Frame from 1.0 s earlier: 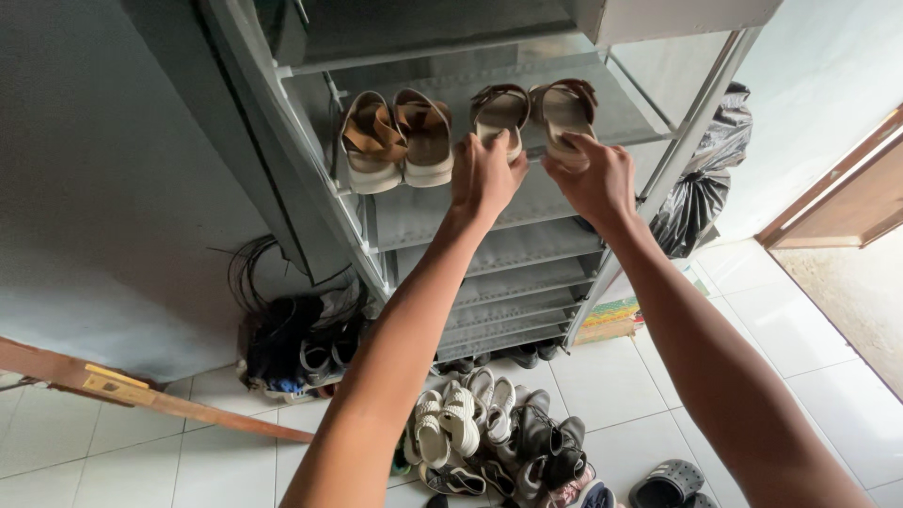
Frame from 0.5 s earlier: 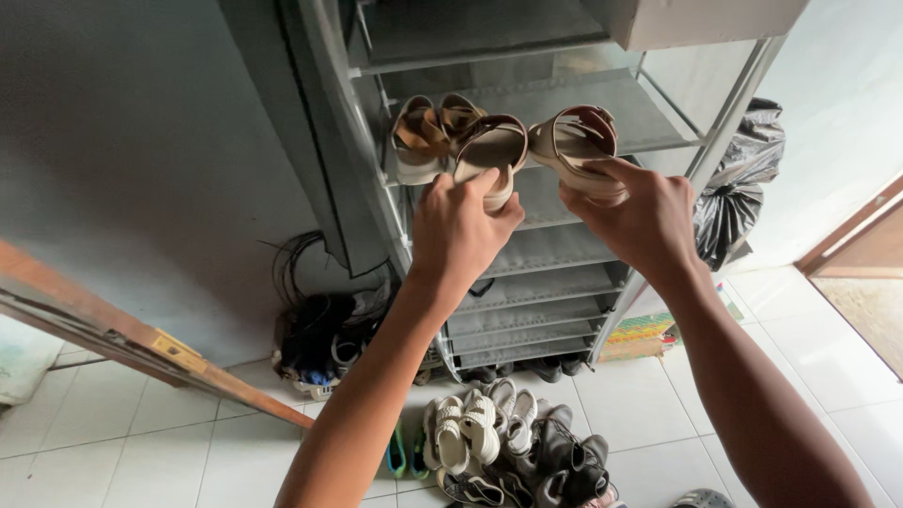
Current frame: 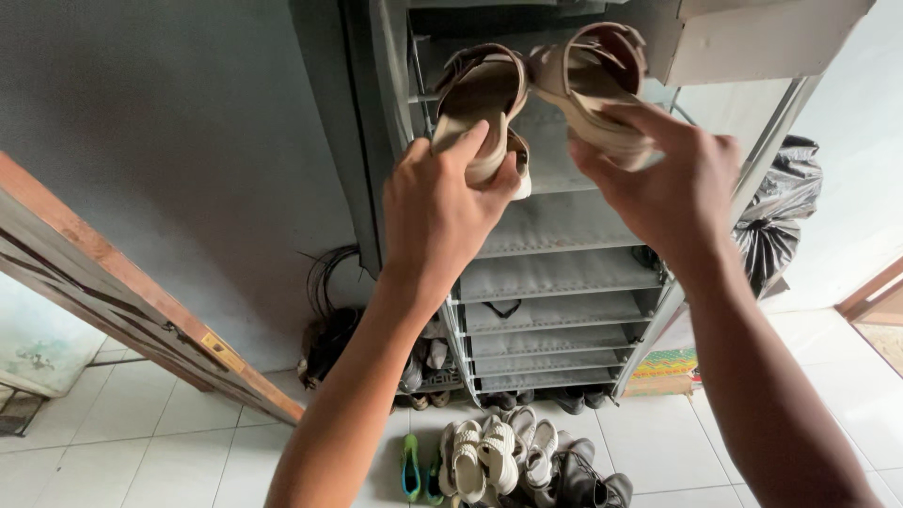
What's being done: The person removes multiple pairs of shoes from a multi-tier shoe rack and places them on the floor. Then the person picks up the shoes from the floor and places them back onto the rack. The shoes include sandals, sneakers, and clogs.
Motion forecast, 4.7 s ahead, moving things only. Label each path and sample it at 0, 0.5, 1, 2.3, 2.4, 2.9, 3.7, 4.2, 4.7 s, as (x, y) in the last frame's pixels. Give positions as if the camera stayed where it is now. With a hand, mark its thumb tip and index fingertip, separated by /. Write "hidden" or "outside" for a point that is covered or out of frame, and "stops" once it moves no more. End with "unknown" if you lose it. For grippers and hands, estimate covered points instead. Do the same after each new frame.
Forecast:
beige wedge sandal with brown straps: (477, 107) (454, 36) (454, 37) (447, 30) stops
beige wedge sandal with brown straps: (595, 90) (524, 34) (513, 37) stops
white-soled sandal with tan straps: (462, 157) (462, 157) (462, 157) (462, 157) (453, 138) (449, 138) (467, 125) stops
white-soled sandal with tan straps: (518, 167) (518, 167) (518, 167) (518, 167) (501, 143) (497, 135) (515, 122) stops
left hand: (512, 161)/(482, 123) (487, 65)/(466, 45) (484, 48)/(451, 38) (471, 188)/(449, 156) (475, 180)/(456, 152) (469, 180)/(457, 155) (659, 320)/(666, 311) (717, 459)/(718, 456) outside/(725, 504)
right hand: (578, 150)/(604, 102) (501, 54)/(518, 27) (489, 57)/(508, 37) (486, 182)/(497, 148) (484, 179)/(494, 150) (483, 173)/(490, 144) (762, 377)/(777, 368) outside outside

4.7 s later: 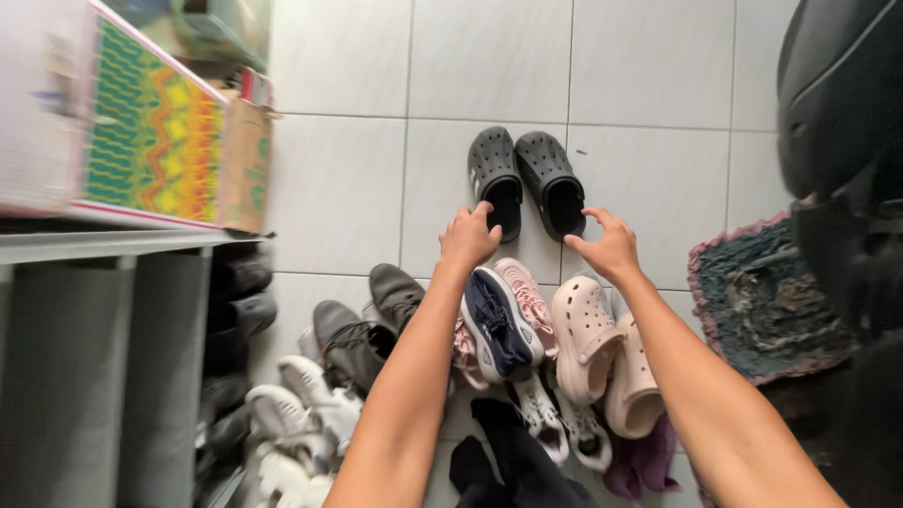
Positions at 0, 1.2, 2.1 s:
black clog: (494, 181) (351, 265) hidden
left hand: (499, 230)/(487, 207) (457, 396)/(361, 375) unknown
right hand: (568, 240)/(586, 212) (558, 455)/(636, 355) unknown

